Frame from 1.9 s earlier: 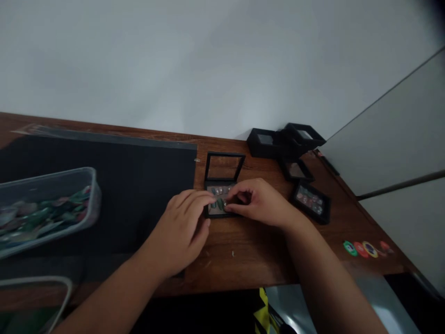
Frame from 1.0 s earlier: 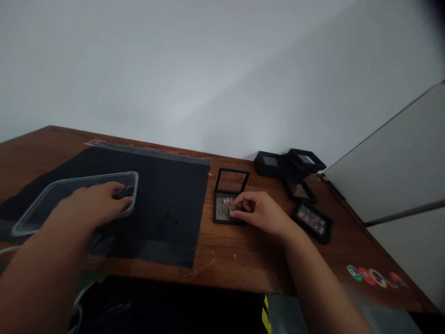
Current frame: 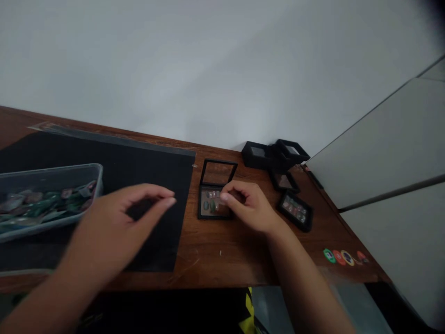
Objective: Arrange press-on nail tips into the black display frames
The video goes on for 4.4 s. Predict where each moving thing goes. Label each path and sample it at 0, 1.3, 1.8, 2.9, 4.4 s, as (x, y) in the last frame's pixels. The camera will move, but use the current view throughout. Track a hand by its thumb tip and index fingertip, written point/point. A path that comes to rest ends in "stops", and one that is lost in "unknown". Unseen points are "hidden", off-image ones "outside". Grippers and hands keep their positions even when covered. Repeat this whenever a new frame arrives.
left hand: (167, 202)/(166, 198) (211, 196)/(217, 194) (204, 207)/(202, 201) (205, 214)/(207, 201) unknown
right hand: (221, 195)/(223, 202) (218, 211)/(218, 198) (224, 210)/(219, 203) (224, 212)/(223, 206) (240, 182)/(231, 195)

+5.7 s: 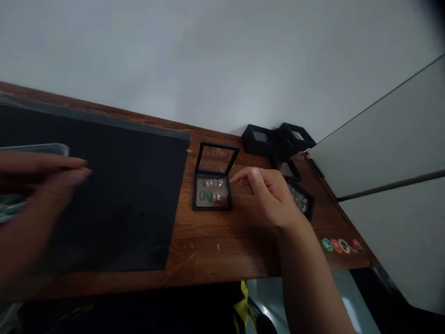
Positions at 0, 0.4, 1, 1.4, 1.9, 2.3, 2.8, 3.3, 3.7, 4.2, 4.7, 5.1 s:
dark blue nail tip with crescent moon: hidden (209, 205) (210, 211) (209, 214) (205, 207) (205, 211) (217, 196) (219, 193) (228, 194) (244, 199) (225, 192) (225, 195)
right hand: (248, 170)/(232, 186) (219, 199)/(221, 199) (212, 229)/(210, 209) (214, 229)/(204, 206) (209, 242)/(199, 205) (207, 243)/(200, 210) (213, 213)/(215, 188) (217, 210)/(215, 185) (224, 212)/(221, 184) (239, 225)/(232, 188) (224, 203)/(218, 187) (226, 205)/(221, 189)

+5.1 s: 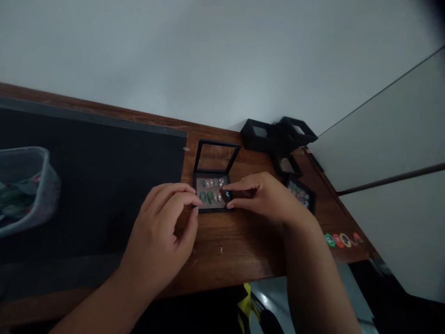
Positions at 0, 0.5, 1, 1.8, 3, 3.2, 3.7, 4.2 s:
dark blue nail tip with crescent moon: (227, 196) (225, 198) (223, 205) stops
left hand: (191, 208)/(198, 205) (188, 208)/(193, 203) (188, 209)/(193, 205) (183, 207)/(187, 203) (191, 212)/(190, 192) (195, 214)/(199, 197) (195, 214)/(199, 192) (196, 213)/(190, 193)
right hand: (228, 206)/(221, 189) (226, 209)/(219, 192) (224, 220)/(217, 199) (225, 215)/(221, 197) (225, 207)/(223, 190) (231, 187)/(232, 179) (241, 163)/(247, 136) (237, 177)/(233, 168)

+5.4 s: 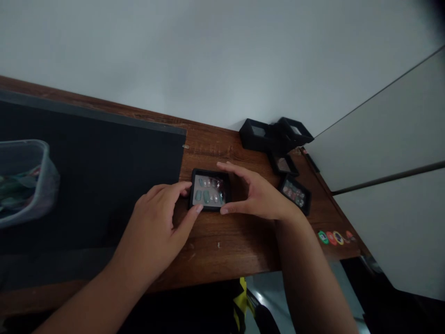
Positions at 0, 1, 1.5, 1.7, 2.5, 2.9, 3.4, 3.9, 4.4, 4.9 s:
black hinged display frame: (209, 190) (210, 192) (210, 195) (199, 208) (194, 207) (197, 210) (196, 208) (194, 202) (204, 200) (307, 197)
left hand: (198, 203)/(192, 187) (196, 202)/(190, 187) (194, 201)/(186, 188) (196, 199)/(182, 180) (194, 199)/(180, 178) (197, 200)/(181, 179) (196, 205)/(184, 182) (194, 201)/(181, 181) (196, 202)/(184, 181) (191, 203)/(183, 190)
right hand: (221, 214)/(215, 166) (221, 217)/(216, 175) (222, 225)/(212, 169) (220, 238)/(203, 177) (202, 210)/(197, 185) (202, 212)/(201, 184) (202, 210)/(204, 183) (200, 212)/(203, 182) (213, 212)/(215, 178) (315, 201)/(314, 188)

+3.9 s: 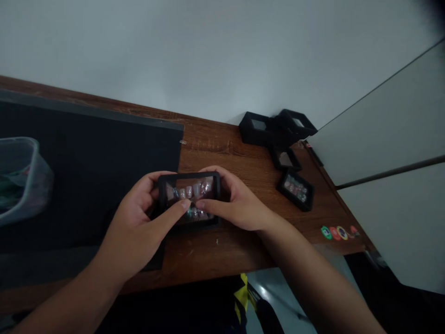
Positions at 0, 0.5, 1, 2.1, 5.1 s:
black hinged display frame: (191, 199) (202, 198) (311, 193) (289, 193) (306, 184)
left hand: (190, 197)/(177, 178) (192, 199)/(180, 178) (186, 200)/(179, 187) (197, 218)/(195, 199) unknown
right hand: (196, 210)/(200, 179) (209, 209)/(212, 174) (317, 196)/(317, 183) (303, 209)/(314, 183) (258, 133)/(260, 131)

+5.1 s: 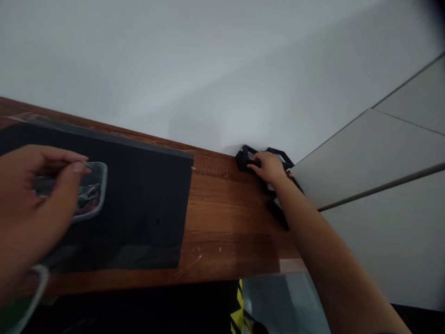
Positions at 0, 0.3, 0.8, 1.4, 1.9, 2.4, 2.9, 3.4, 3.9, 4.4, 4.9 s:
empty black display frame: (250, 157) (225, 160) (200, 188) (207, 180) (209, 181) (216, 180) (214, 179) (214, 179) (214, 185) (214, 193) (216, 197)
pale gray press-on nail tip: hidden (129, 162) (180, 145) (183, 159) (184, 169) stops
right hand: (251, 164)/(252, 163) (224, 179)/(227, 175) (209, 203)/(207, 202) (207, 198)/(214, 162) (205, 197)/(214, 171) (226, 180)/(206, 174) (220, 205)/(211, 163) (219, 211)/(220, 162) (224, 199)/(214, 161) (214, 205)/(215, 170) (215, 211)/(213, 171)

